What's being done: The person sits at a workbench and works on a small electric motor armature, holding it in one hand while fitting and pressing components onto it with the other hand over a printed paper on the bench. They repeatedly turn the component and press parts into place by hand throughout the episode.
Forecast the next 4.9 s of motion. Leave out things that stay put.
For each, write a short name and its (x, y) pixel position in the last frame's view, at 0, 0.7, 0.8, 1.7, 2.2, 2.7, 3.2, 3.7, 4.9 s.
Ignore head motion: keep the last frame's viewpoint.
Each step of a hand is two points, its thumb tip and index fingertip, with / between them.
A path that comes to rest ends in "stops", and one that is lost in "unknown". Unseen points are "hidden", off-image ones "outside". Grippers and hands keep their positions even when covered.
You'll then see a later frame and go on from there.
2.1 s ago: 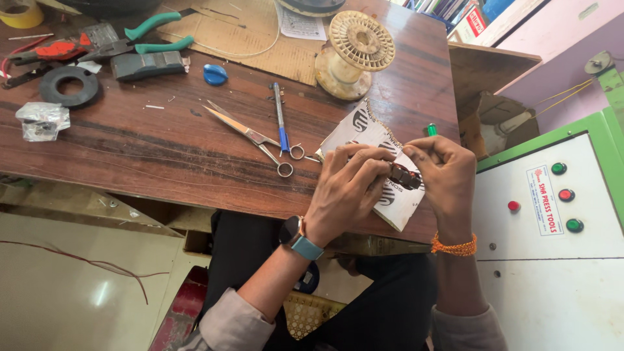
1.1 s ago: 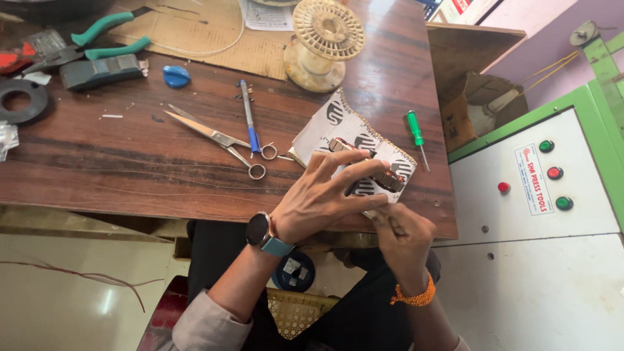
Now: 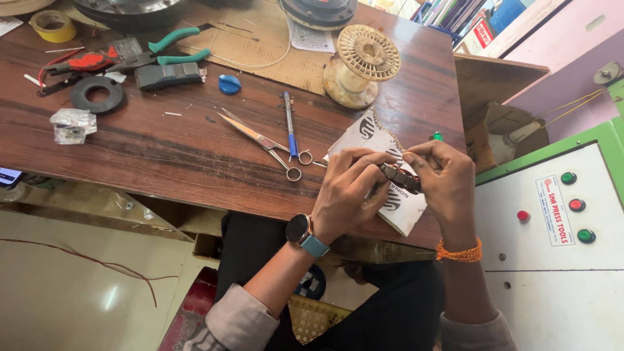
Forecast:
left hand: (387, 185)/(379, 183) (406, 199)/(411, 172) (407, 199)/(411, 172) (394, 228)/(403, 211) (393, 187)/(389, 183) (407, 202)/(421, 177) (406, 196)/(413, 174) (401, 218)/(402, 211) (409, 198)/(420, 177)
right hand: (409, 155)/(410, 153) (426, 207)/(427, 201) (417, 206)/(420, 199) (392, 231)/(394, 224) (417, 170)/(420, 167) (431, 168)/(431, 167) (413, 207)/(414, 201) (408, 230)/(409, 221) (437, 195)/(439, 194)

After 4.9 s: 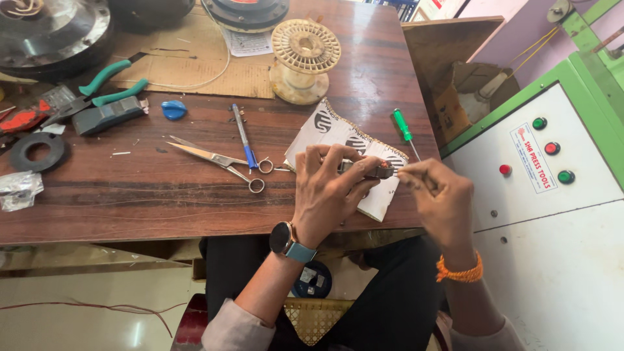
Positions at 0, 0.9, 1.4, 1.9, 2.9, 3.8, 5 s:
left hand: (375, 183)/(378, 160) (364, 190)/(361, 184) (357, 179)/(356, 170) (380, 182)/(376, 158) (381, 220)/(377, 192) (368, 186)/(365, 175) (364, 182)/(367, 156)
right hand: (403, 173)/(405, 172) (392, 193)/(391, 187) (372, 149)/(376, 145) (399, 156)/(401, 155) (370, 218)/(374, 213) (375, 145)/(380, 144) (375, 187)/(376, 183)

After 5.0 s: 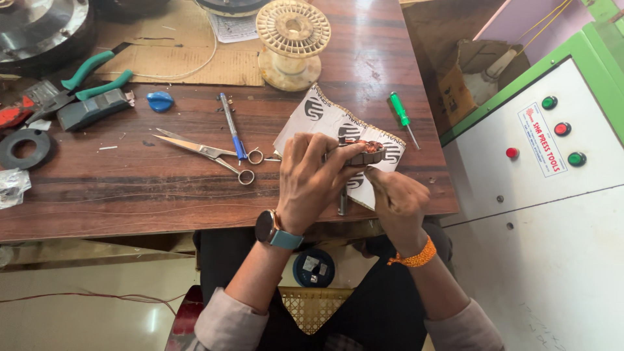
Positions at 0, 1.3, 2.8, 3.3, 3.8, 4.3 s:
small motor armature with copper windings: (353, 153) (339, 148) (356, 157) (352, 160) (354, 157) (351, 154)
left hand: (358, 169)/(360, 142) (346, 172)/(333, 175) (359, 174)/(364, 140) (367, 182)/(367, 149) (366, 176)/(366, 146) (353, 174)/(370, 152)
right hand: (371, 174)/(371, 169) (363, 193)/(360, 184) (370, 130)/(368, 128) (385, 161)/(388, 157) (376, 179)/(379, 176) (355, 196)/(353, 189)

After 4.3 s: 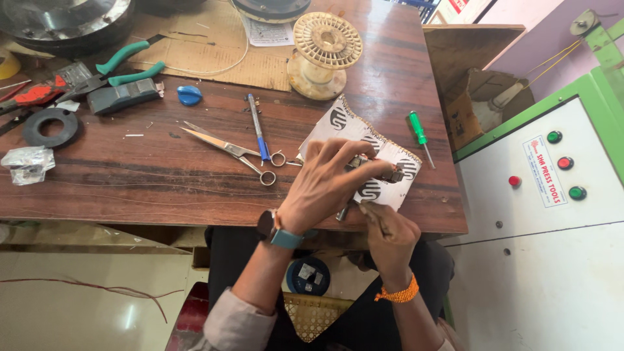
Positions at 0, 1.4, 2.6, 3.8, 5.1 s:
left hand: (370, 186)/(390, 166) (389, 195)/(389, 157) (378, 198)/(369, 192) (395, 184)/(389, 158) (373, 178)/(363, 184)
right hand: (367, 208)/(366, 200) (397, 144)/(395, 141) (392, 205)/(392, 198) (414, 172)/(417, 167) (397, 147)/(399, 146)

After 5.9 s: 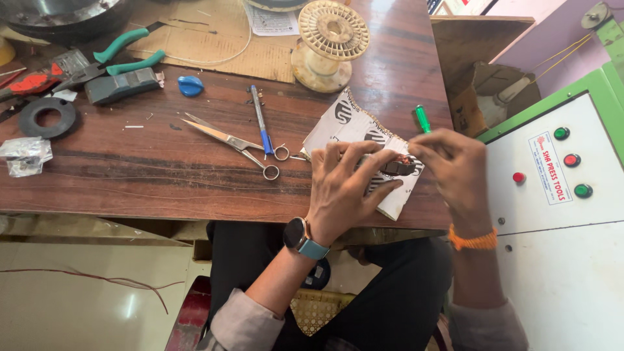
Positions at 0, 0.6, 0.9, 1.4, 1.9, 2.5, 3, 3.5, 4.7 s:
left hand: (399, 184)/(392, 152) (392, 179)/(384, 150) (395, 181)/(387, 155) (390, 215)/(394, 191) (394, 192)/(390, 188) (382, 172)/(381, 163) (406, 178)/(409, 154) (393, 193)/(420, 179) (398, 182)/(388, 166)
right hand: (410, 147)/(411, 143) (409, 178)/(411, 176) (405, 185)/(406, 182) (396, 208)/(396, 203) (411, 198)/(410, 194) (396, 141)/(400, 145) (421, 155)/(424, 154) (393, 196)/(395, 192) (400, 136)/(401, 134)

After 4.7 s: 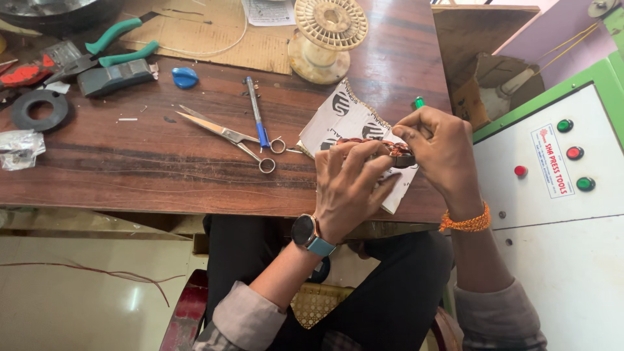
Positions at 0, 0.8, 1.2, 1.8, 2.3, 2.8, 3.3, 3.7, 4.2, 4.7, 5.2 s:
left hand: (398, 175)/(387, 160) (389, 171)/(396, 145) (370, 184)/(393, 176) (382, 164)/(375, 164) (403, 178)/(420, 151) (389, 167)/(407, 148) (370, 192)/(393, 183) (375, 185)/(370, 178) (380, 172)/(373, 168) (400, 179)/(393, 158) (397, 175)/(400, 151)
right hand: (400, 128)/(401, 127) (395, 180)/(398, 175) (375, 206)/(376, 200) (408, 144)/(415, 140) (409, 130)/(409, 128) (420, 179)/(419, 175) (379, 197)/(378, 194) (398, 193)/(397, 187) (389, 135)/(393, 134) (389, 125)/(389, 125) (419, 172)/(424, 170)

